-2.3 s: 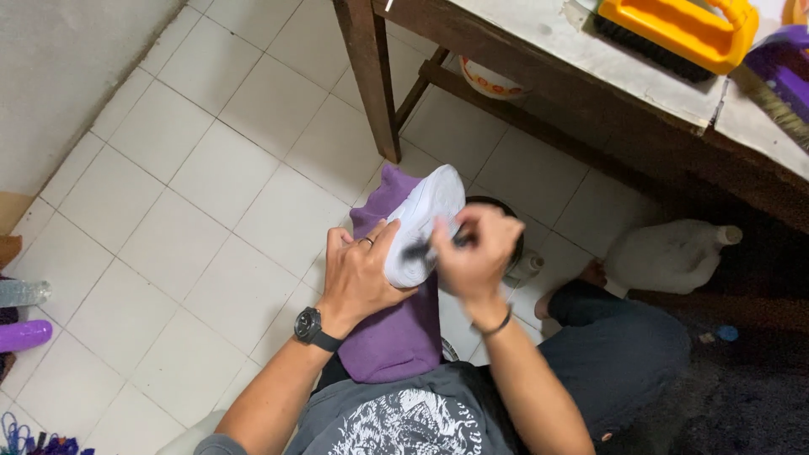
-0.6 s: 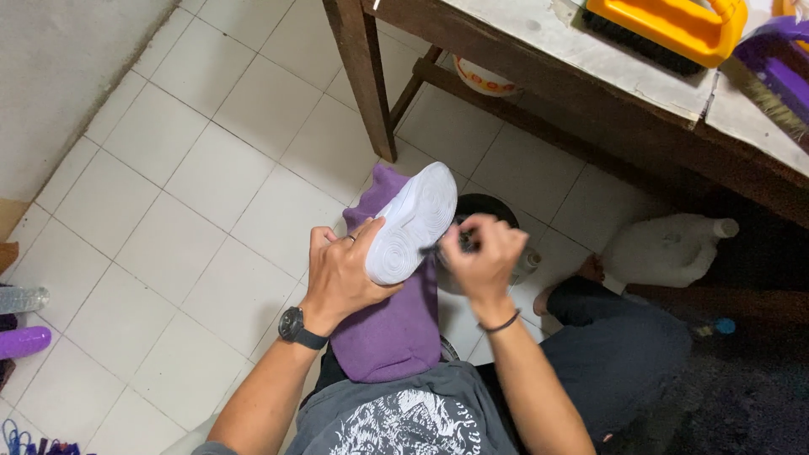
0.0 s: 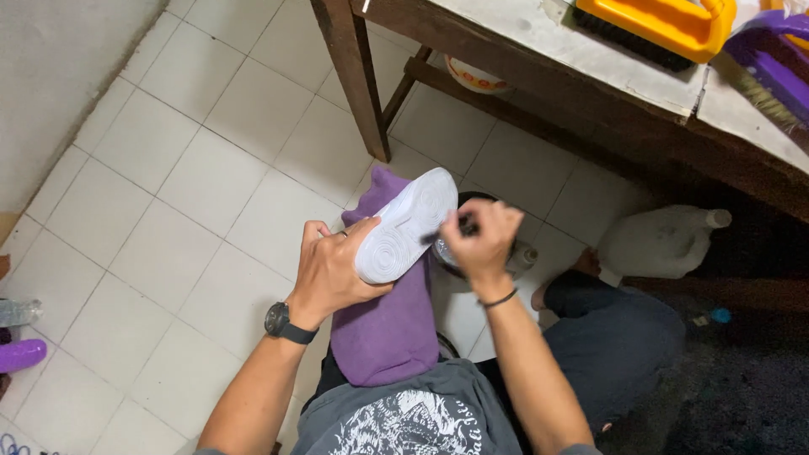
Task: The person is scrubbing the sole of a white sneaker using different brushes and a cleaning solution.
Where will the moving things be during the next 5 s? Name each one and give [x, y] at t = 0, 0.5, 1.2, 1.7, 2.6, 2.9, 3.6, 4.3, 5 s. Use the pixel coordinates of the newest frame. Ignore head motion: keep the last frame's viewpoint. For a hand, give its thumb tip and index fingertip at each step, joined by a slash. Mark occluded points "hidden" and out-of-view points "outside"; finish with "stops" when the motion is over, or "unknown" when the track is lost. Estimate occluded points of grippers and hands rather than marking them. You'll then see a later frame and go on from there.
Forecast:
white sneaker: [406, 225] [397, 244] [413, 242] [422, 242] [431, 242] [429, 240] [438, 244] [420, 242] [386, 233]
small black detail brush: [456, 230] [436, 256] [458, 226] [463, 234] [466, 240] [458, 249] [473, 225] [445, 246] [454, 225]
left hand: [399, 282]/[380, 223] [360, 277]/[384, 222] [381, 267]/[398, 222] [392, 268]/[411, 224] [408, 267]/[423, 225] [411, 269]/[424, 226] [411, 268]/[422, 227] [401, 272]/[410, 231] [347, 267]/[355, 220]
right hand: [449, 212]/[458, 215] [428, 237]/[449, 238] [455, 207]/[466, 209] [453, 216]/[461, 219] [458, 219]/[471, 217] [442, 232]/[459, 229] [470, 203]/[484, 203] [444, 222]/[455, 225] [451, 207]/[460, 206]

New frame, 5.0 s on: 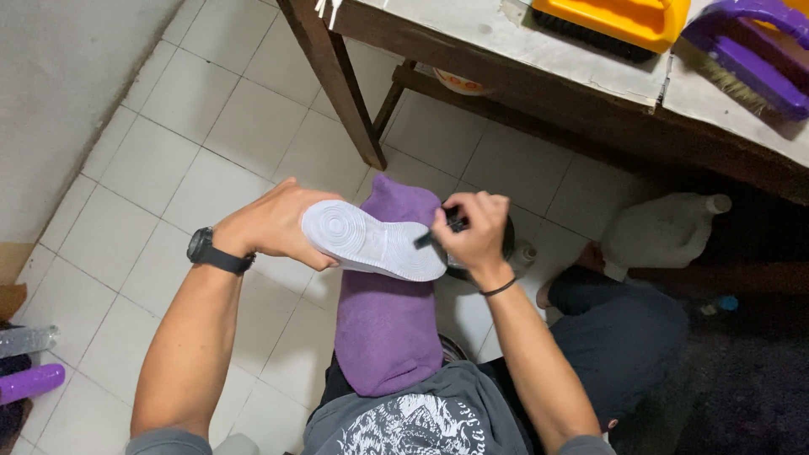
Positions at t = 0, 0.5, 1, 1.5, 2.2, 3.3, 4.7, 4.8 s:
white sneaker: [373, 241] [372, 243] [374, 244] [386, 261] [395, 267] [362, 264] [369, 264] [372, 265]
small black detail brush: [441, 229] [421, 244] [415, 257] [448, 251] [436, 276] [442, 260] [467, 258] [479, 237]
left hand: [335, 278]/[342, 231] [339, 279]/[348, 230] [344, 279]/[354, 233] [381, 324]/[353, 257] [393, 325]/[357, 281] [341, 321]/[327, 252] [334, 314]/[338, 248] [339, 313]/[340, 252]
right hand: [437, 211]/[446, 210] [414, 228]/[424, 229] [403, 241]/[417, 243] [446, 234]/[458, 236] [442, 257]/[442, 264] [429, 244]/[443, 249] [464, 242]/[474, 250] [476, 219]/[483, 230]

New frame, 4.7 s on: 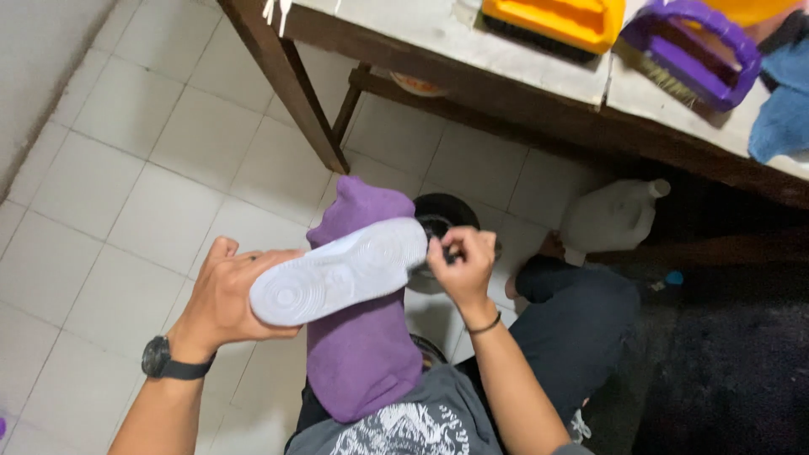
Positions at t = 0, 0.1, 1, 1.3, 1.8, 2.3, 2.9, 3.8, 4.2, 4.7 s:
white sneaker: [339, 272] [342, 272] [356, 280] [367, 286] [373, 288] [374, 287] stops
small black detail brush: [437, 255] [447, 233] [438, 229] [422, 239] [422, 235] [418, 231] [448, 209] [427, 227] [437, 212] [445, 224]
left hand: [307, 326]/[305, 258] [312, 325]/[308, 262] [334, 330]/[309, 275] [335, 328]/[323, 286] [350, 335]/[331, 295] [358, 341]/[333, 292] [355, 330]/[335, 289] [359, 335]/[336, 286] stops
right hand: [433, 240]/[443, 247] [442, 215]/[450, 226] [440, 209]/[446, 216] [423, 218]/[429, 223] [424, 215]/[431, 223] [423, 213]/[431, 226] [450, 198]/[458, 202] [428, 213]/[433, 216] [439, 198]/[439, 199] [444, 209]/[454, 211]

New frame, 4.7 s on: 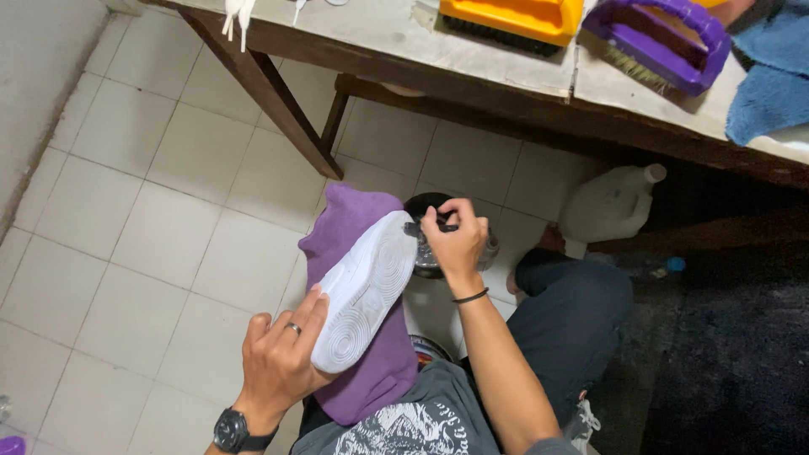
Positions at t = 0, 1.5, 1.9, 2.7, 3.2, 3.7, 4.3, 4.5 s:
white sneaker: [364, 289] [348, 290] [332, 287] [329, 284] stops
small black detail brush: [434, 227] [423, 218] [431, 237] [427, 230] [416, 266] [418, 248] [417, 247] [420, 238]
left hand: [352, 344]/[321, 300] [324, 341]/[302, 296] [314, 345]/[287, 283] [315, 355]/[285, 283] [316, 344]/[283, 285] [326, 340]/[288, 282] [323, 341]/[291, 282] [325, 348]/[291, 281]
right hand: [433, 212]/[442, 214] [422, 203]/[431, 208] [433, 223]/[436, 227] [430, 214]/[437, 216] [419, 252]/[424, 255] [420, 229]/[428, 235] [417, 228]/[426, 232] [423, 220]/[431, 222]

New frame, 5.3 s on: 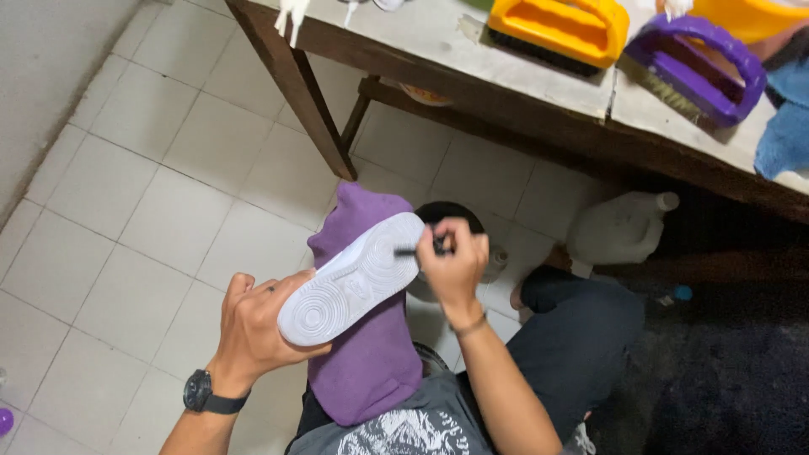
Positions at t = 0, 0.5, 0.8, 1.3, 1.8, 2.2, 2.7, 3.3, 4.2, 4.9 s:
white sneaker: [353, 278] [360, 281] [360, 284] [358, 283] [364, 281] [365, 286] [364, 285] [369, 286] [371, 286] [377, 290]
small black detail brush: [425, 250] [427, 246] [432, 249] [407, 245] [441, 238] [419, 247] [427, 244] [427, 240] [428, 236] [430, 214]
left hand: [341, 340]/[311, 280] [352, 346]/[316, 280] [347, 339]/[318, 285] [354, 343]/[321, 281] [356, 334]/[321, 290] [345, 337]/[328, 301] [338, 334]/[327, 300] [353, 337]/[332, 302] [348, 338]/[333, 302] [338, 337]/[340, 305]
right hand: [429, 232]/[435, 235] [430, 229]/[437, 231] [436, 231]/[442, 233] [411, 226]/[416, 226] [444, 224]/[455, 226] [420, 226]/[431, 231] [426, 226]/[440, 230] [425, 222]/[440, 225] [427, 218]/[443, 220] [429, 195]/[443, 204]

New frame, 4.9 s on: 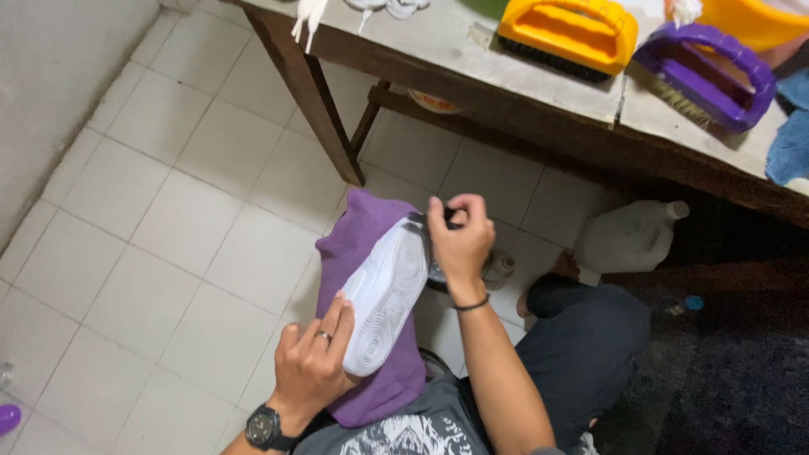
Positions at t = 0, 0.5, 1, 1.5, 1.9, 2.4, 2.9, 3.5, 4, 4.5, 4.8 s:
white sneaker: [383, 293] [373, 289] [338, 255] [353, 242] [356, 244] [377, 240] [400, 248] [474, 207] [483, 201] [460, 212] [424, 226]
small black detail brush: [437, 220] [462, 235] [405, 282] [427, 245] [404, 272] [413, 274] [503, 226] outside outside outside [620, 140]
left hand: [344, 339]/[346, 308] [364, 342]/[329, 291] [310, 285]/[298, 221] [331, 267]/[312, 208] [347, 276]/[326, 212] [368, 274]/[350, 212] [377, 281]/[363, 210] [459, 259]/[422, 174] [473, 254]/[430, 174] [455, 267]/[407, 193] [417, 278]/[373, 209]
right hand: [437, 201]/[450, 210] [457, 229]/[467, 228] [392, 264]/[401, 250] [425, 222]/[432, 220] [402, 252]/[410, 251] [406, 252]/[420, 248] [493, 204]/[515, 207] outside outside outside [670, 161]/[642, 159]

